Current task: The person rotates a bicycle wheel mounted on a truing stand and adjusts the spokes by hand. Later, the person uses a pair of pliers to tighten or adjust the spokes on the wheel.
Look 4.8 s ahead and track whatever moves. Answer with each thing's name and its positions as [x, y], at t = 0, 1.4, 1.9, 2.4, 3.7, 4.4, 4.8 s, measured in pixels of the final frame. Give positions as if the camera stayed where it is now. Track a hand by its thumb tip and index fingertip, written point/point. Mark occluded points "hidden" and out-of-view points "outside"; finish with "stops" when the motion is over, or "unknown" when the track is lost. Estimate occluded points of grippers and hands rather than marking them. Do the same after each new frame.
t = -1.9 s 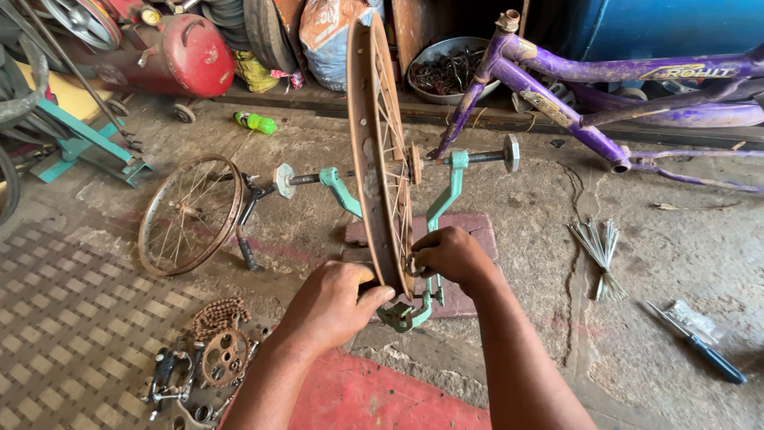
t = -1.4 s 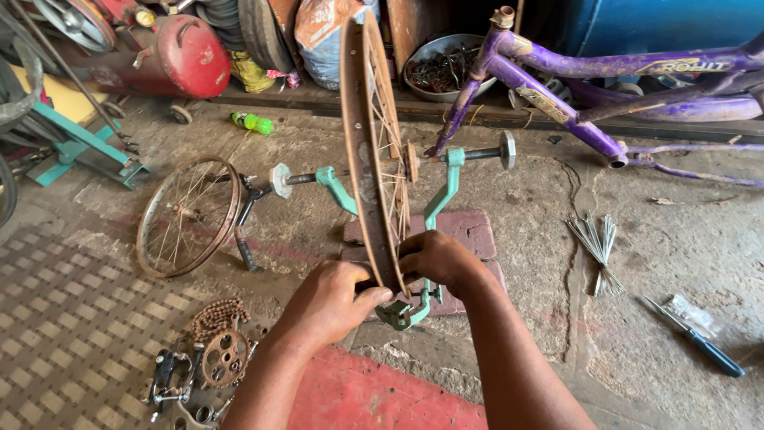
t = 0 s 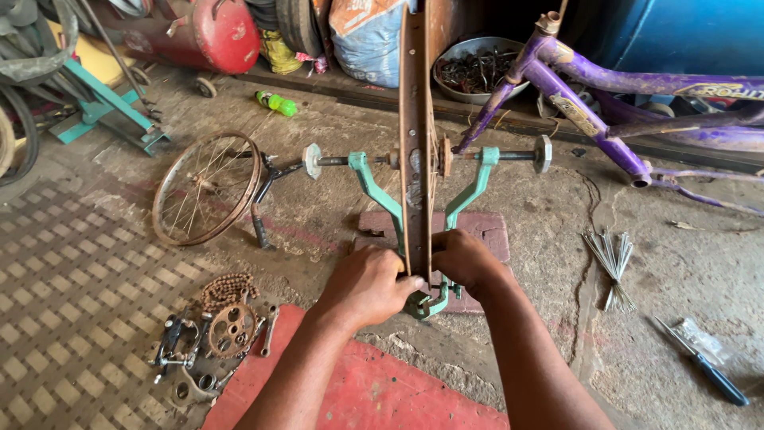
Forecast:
left hand: [418, 285]/[402, 283] [420, 274]/[400, 276] [418, 270]/[398, 277] [421, 273]/[397, 275] [420, 280]/[400, 281] [416, 294]/[419, 282] [411, 296]/[416, 285]
right hand: [427, 265]/[418, 254] [438, 259]/[436, 258] [430, 259]/[424, 254] [430, 259]/[433, 259] [432, 251]/[438, 253] [435, 258]/[427, 249] [421, 263]/[416, 254]

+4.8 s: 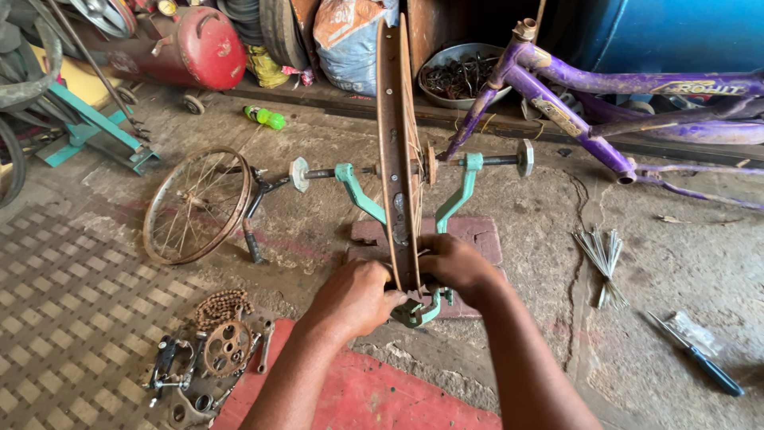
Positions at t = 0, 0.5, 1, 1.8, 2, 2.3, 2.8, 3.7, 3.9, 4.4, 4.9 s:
left hand: [402, 300]/[406, 289] [405, 297]/[403, 289] [407, 294]/[397, 268] [408, 287]/[402, 274] [403, 284]/[397, 267] [408, 286]/[399, 262] [401, 299]/[398, 283] [409, 299]/[407, 287] [408, 300]/[406, 288] [410, 300]/[404, 287] [406, 255]/[387, 259]
right hand: [411, 266]/[406, 258] [406, 264]/[405, 260] [411, 260]/[414, 263] [412, 259]/[407, 257] [409, 263]/[402, 261] [418, 254]/[411, 246] [431, 259]/[431, 254] [415, 263]/[426, 260] [416, 265]/[431, 262] [416, 263]/[419, 262] [427, 262]/[426, 263]

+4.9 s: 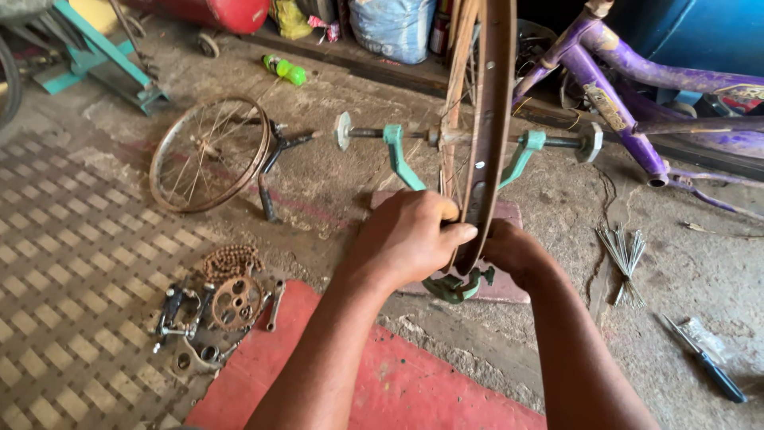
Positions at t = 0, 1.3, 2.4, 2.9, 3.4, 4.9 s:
ring-shaped metal spoke wrench: hidden hidden [551, 190] [510, 241] [518, 226] [503, 260]
left hand: [473, 231]/[447, 233] [480, 225]/[446, 240] [425, 269]/[420, 249] [417, 272]/[414, 257] [430, 263]/[431, 245] [468, 256]/[449, 247]
right hand: [466, 242]/[462, 243] [492, 221]/[503, 222] [540, 172]/[523, 182] [495, 232]/[489, 230] [519, 226]/[507, 217] [509, 257]/[495, 256]

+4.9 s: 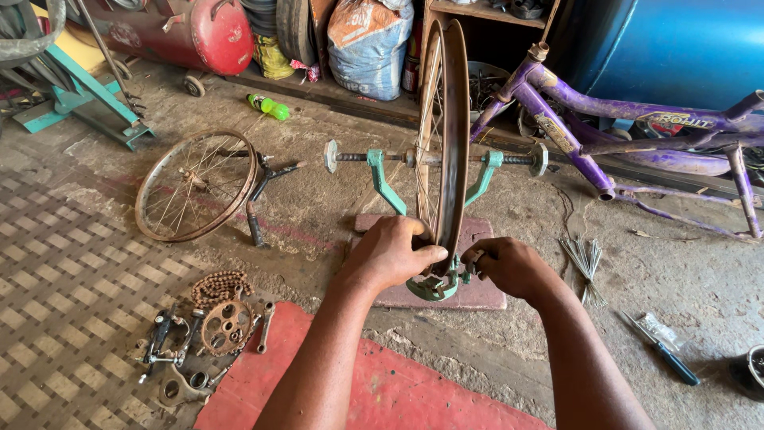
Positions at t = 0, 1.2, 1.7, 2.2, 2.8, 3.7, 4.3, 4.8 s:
ring-shaped metal spoke wrench: [473, 262] [511, 133] [522, 152] [516, 154] [500, 178] [472, 180] [501, 165] [470, 209]
left hand: [443, 254]/[427, 249] [441, 246]/[418, 254] [443, 252]/[426, 252] [451, 219]/[436, 216] [429, 129]/[432, 112] [434, 123]/[444, 94] [439, 118]/[438, 85] [439, 121]/[440, 88]
right hand: [478, 259]/[466, 259] [510, 133]/[491, 130] [525, 126]/[493, 131] [524, 128]/[490, 125] [505, 165]/[479, 166] [465, 180]/[444, 197] [496, 165]/[476, 174] [466, 203]/[450, 219]

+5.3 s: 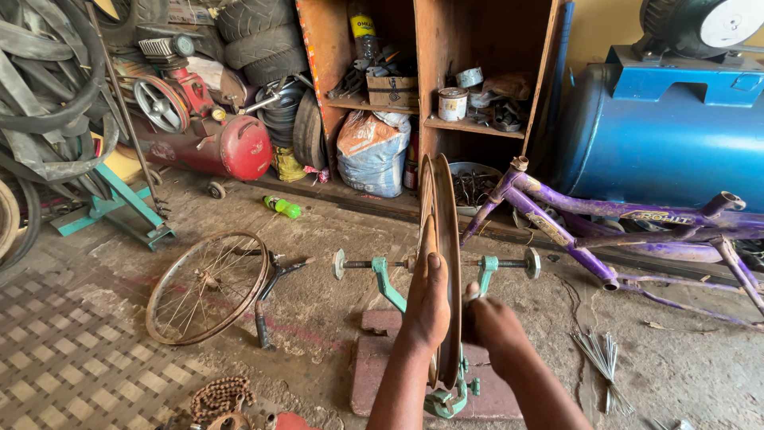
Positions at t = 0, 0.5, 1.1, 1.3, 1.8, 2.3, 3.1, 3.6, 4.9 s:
ring-shaped metal spoke wrench: [470, 297] [501, 268] [502, 296] stops
left hand: [431, 256]/[430, 217] [431, 259]/[428, 220] [416, 270]/[420, 276] [398, 256]/[411, 257] [453, 300]/[424, 306] [431, 333]/[424, 319] [437, 285]/[436, 292] [418, 277]/[402, 291] [436, 316]/[432, 344]
right hand: [471, 296]/[461, 315] [508, 242]/[476, 238] [520, 253]/[471, 213] [521, 253]/[468, 213] [517, 254]/[467, 215] [516, 250]/[466, 213] [520, 253]/[466, 216] [519, 252]/[467, 213] [515, 249]/[466, 213]

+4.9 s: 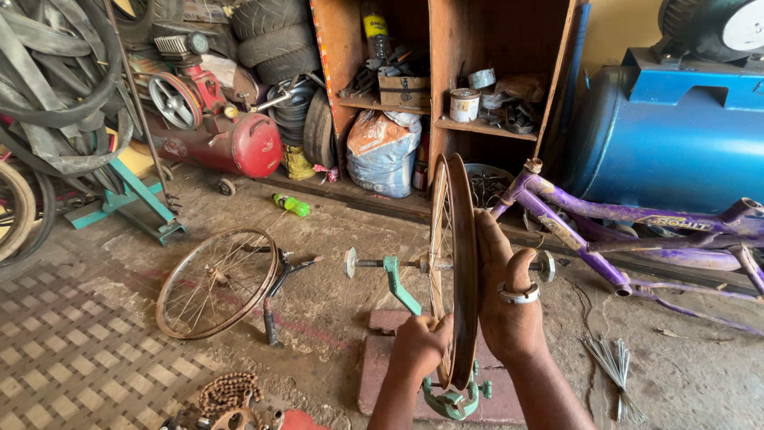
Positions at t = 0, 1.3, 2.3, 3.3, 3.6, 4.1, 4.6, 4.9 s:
left hand: [448, 318]/[444, 346] [427, 282]/[425, 290] [433, 276]/[438, 285] [448, 325]/[439, 328] [444, 295]/[441, 312] [437, 294]/[437, 315] [432, 279]/[434, 287] [433, 289]/[436, 300]

